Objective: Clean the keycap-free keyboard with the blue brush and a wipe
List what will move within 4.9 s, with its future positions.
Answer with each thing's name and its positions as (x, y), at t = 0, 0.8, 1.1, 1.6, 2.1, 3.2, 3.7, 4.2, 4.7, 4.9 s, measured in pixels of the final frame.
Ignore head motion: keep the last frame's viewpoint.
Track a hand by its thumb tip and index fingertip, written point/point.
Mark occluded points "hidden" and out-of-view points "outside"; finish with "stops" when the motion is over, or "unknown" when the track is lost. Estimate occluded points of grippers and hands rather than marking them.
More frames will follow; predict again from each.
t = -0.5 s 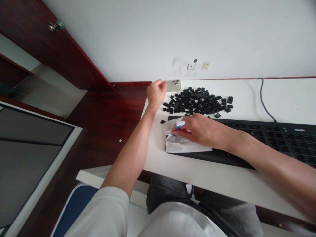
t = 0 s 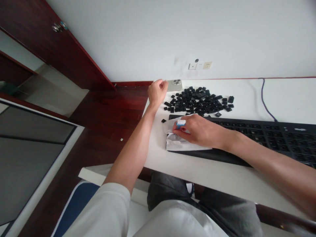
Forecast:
blue brush with white bristles: (180, 125) (181, 127) (181, 131) (184, 127) (178, 132) (173, 128) (169, 126) (169, 131) (171, 126) (170, 129)
white wipe: (183, 140) (182, 141) (182, 141) (183, 141) (179, 142) (179, 143) (177, 144) stops
right hand: (174, 131)/(178, 135) (174, 131)/(175, 135) (173, 134)/(173, 136) (175, 134)/(175, 135) (175, 132)/(172, 137) (172, 131)/(170, 134) (170, 132)/(170, 135) (169, 132)/(174, 136) stops

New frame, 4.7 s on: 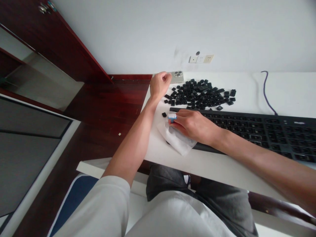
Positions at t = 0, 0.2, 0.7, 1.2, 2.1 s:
blue brush with white bristles: (172, 119) (171, 121) (173, 122) (172, 119) (220, 112)
white wipe: (177, 137) (177, 138) (177, 138) (178, 134) (199, 130)
right hand: (170, 124)/(175, 128) (170, 125)/(175, 129) (171, 124)/(175, 128) (174, 122)/(176, 125) (210, 119)/(205, 120)

